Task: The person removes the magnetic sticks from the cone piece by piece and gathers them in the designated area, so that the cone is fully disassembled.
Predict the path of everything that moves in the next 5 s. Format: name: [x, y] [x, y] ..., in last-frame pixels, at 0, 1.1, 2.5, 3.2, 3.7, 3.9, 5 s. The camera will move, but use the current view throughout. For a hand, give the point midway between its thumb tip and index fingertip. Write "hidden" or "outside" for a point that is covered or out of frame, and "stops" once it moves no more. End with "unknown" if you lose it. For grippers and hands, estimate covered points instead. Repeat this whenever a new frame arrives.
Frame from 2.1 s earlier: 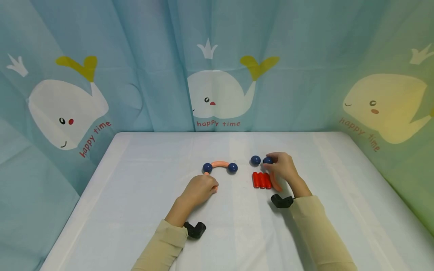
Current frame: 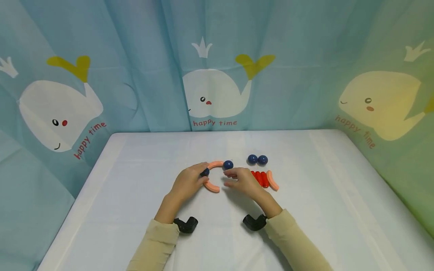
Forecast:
dark blue magnetic ball: [204, 172] [206, 173] hidden [206, 173] [206, 173] [206, 173] [215, 181]
curved peach magnetic stick: [211, 187] [211, 188] [263, 174] [278, 177] stops
right hand: [232, 179] [223, 192] [275, 179] [290, 182] [290, 185] [289, 185] [228, 183]

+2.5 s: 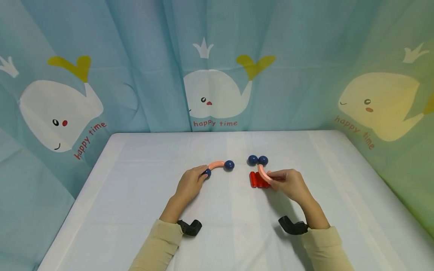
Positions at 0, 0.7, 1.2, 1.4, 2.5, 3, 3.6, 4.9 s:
dark blue magnetic ball: hidden [206, 173] [206, 174] [206, 174] [216, 182] [217, 184] [220, 192] [253, 169]
dark blue magnetic ball: [229, 165] [229, 165] [229, 165] [229, 165] [226, 162] [224, 163] [214, 169] [212, 169]
curved peach magnetic stick: [264, 175] [279, 178] stops
curved peach magnetic stick: [216, 164] [216, 164] [216, 164] [216, 164] [216, 168] [214, 170] [211, 182] [212, 183]
right hand: [276, 179] [291, 182] [290, 185] [289, 185] [228, 183] [222, 184] [226, 192] [261, 168]

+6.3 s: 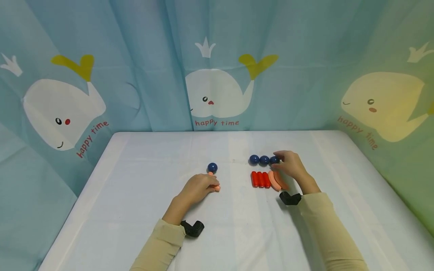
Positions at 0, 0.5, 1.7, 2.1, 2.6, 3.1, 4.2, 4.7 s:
dark blue magnetic ball: [212, 168] [211, 171] [214, 174] [214, 174] [216, 172] [228, 164] [243, 159] [244, 159]
curved peach magnetic stick: [214, 182] [216, 186] [219, 189] [218, 187] [224, 194] [264, 183] [288, 181] [288, 180]
left hand: [226, 191] [230, 191] [224, 172] [222, 171] [226, 170] [239, 162] [253, 156] [254, 156]
right hand: [282, 160] [282, 159] [233, 189] [230, 192] [238, 196] [278, 188] [301, 186] [300, 185]

